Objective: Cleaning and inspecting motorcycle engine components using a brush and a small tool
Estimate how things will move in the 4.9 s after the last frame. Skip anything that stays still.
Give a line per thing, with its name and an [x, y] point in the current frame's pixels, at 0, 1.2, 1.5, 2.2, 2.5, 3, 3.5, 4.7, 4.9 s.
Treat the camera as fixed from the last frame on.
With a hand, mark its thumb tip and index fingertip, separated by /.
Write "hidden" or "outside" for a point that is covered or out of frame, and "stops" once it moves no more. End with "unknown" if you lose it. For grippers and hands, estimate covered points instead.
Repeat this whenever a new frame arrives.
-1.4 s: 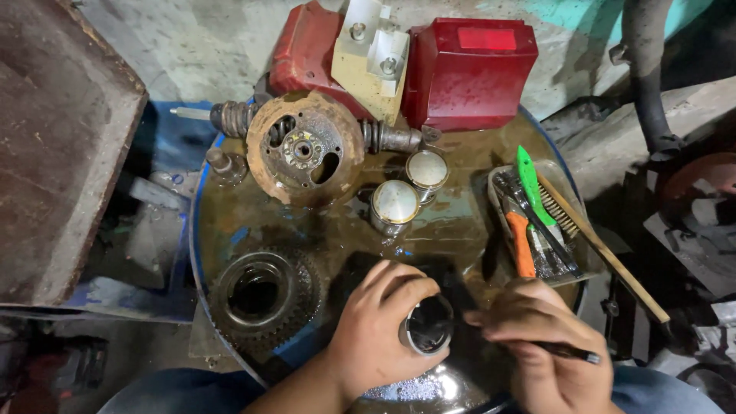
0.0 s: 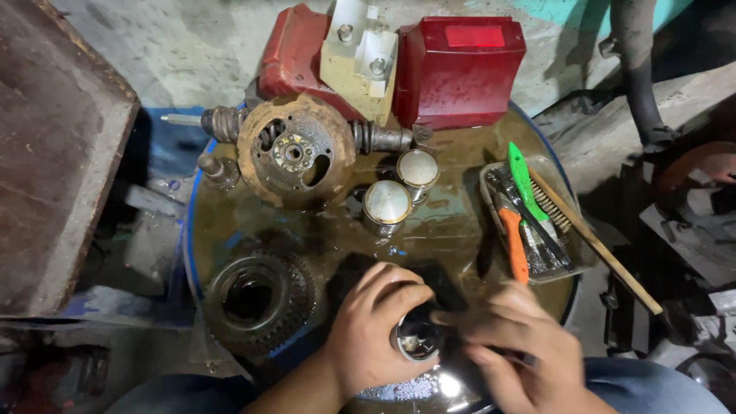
thin black-handled brush: [483, 343] [486, 356] [473, 351] [496, 353] [508, 348] [464, 350] [504, 359] [473, 353] [504, 352]
right hand: [470, 351]/[458, 330] [473, 369]/[461, 344] [465, 361]/[445, 330] [485, 365]/[464, 343] [500, 357]/[470, 335] [455, 361]/[435, 340] [496, 371]/[462, 345] [461, 365]/[437, 337] [492, 364]/[467, 329]

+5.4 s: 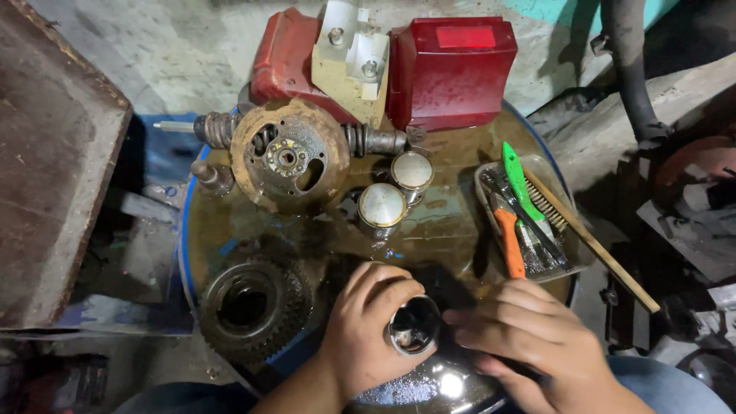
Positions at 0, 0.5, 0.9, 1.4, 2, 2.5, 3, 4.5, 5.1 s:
thin black-handled brush: [485, 351] [470, 343] [480, 342] [478, 341] [491, 343] [493, 342] [488, 337] [519, 341] [512, 340]
right hand: [477, 365]/[454, 338] [461, 350]/[438, 329] [476, 351]/[448, 332] [471, 351]/[445, 329] [489, 354]/[457, 327] [489, 351]/[459, 326] [481, 346]/[455, 324] [518, 349]/[482, 327] [508, 354]/[474, 328]

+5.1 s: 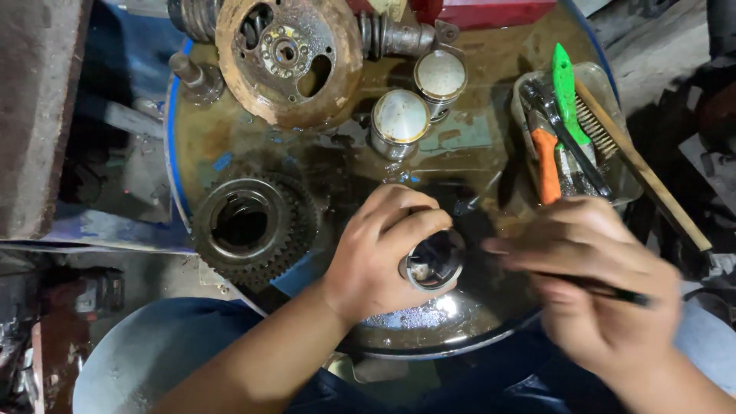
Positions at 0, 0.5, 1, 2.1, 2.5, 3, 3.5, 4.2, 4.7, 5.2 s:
thin black-handled brush: [552, 276] [514, 269] [566, 278] [514, 274] [514, 284] [527, 288] [529, 289] [557, 290] [506, 283] [567, 289]
right hand: [548, 291]/[503, 260] [509, 279]/[476, 257] [568, 292]/[521, 259] [503, 283]/[471, 260] [500, 297]/[472, 268] [520, 299]/[486, 262] [518, 299]/[485, 263] [552, 300]/[509, 264] [499, 289]/[466, 264] [563, 304]/[513, 267]

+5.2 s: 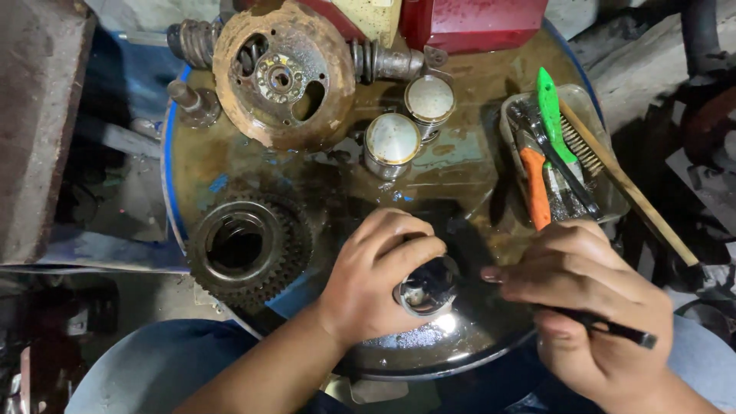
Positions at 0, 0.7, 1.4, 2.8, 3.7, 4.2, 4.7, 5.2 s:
thin black-handled brush: [554, 308] [523, 307] [502, 299] [531, 303] [504, 298] stops
right hand: [550, 324]/[503, 286] [514, 320]/[479, 284] [497, 313]/[465, 284] [529, 317]/[486, 285] [495, 307]/[464, 278] [495, 310]/[468, 282] [503, 301]/[485, 278] [499, 310]/[481, 285]

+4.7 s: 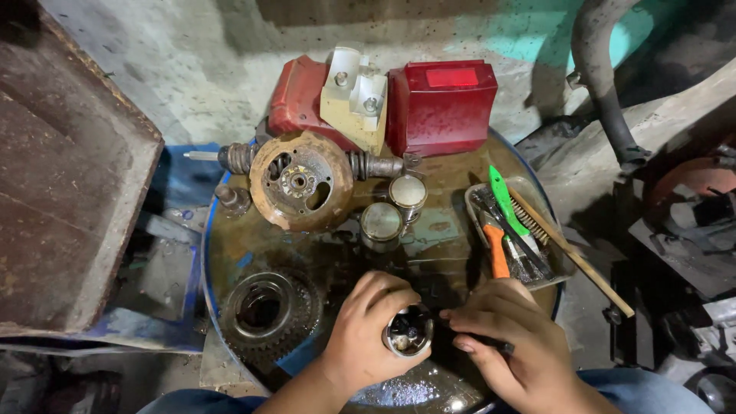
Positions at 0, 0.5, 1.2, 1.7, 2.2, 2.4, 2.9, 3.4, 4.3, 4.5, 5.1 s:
thin black-handled brush: [465, 335] [463, 337] [469, 344] [460, 340] [482, 348] [457, 340] [475, 345] [455, 348] [459, 341] [472, 346] [474, 341]
left hand: [427, 326]/[419, 301] [431, 333]/[419, 303] [437, 339]/[421, 302] [435, 342]/[422, 305] [434, 341]/[420, 303] [435, 344]/[422, 305] [432, 332]/[419, 304] stops
right hand: [461, 337]/[450, 322] [460, 345]/[447, 327] [458, 350]/[447, 328] [447, 340]/[437, 327] [474, 349]/[462, 336] [451, 343]/[439, 329] [468, 350]/[456, 334] [447, 355]/[435, 335] [453, 346]/[440, 332] [468, 354]/[451, 335] [470, 349]/[451, 330]

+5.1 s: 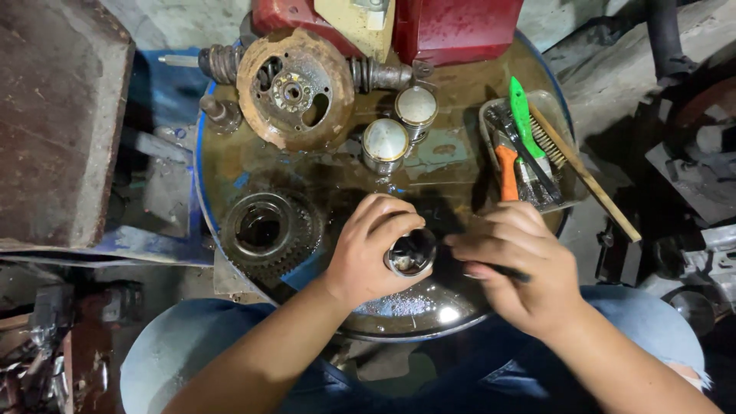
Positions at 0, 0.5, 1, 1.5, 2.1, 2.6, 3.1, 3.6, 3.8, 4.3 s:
thin black-handled brush: [477, 262] [455, 260] [487, 263] [456, 258] [458, 263] [481, 267] [458, 261] [466, 267] [477, 267] [459, 260]
right hand: [472, 270]/[454, 251] [449, 264]/[435, 253] [489, 270]/[465, 254] [450, 263]/[437, 250] [454, 268]/[439, 249] [479, 276]/[458, 256] [449, 267]/[436, 251] [462, 274]/[446, 255] [472, 272]/[454, 255] [456, 265]/[439, 246]

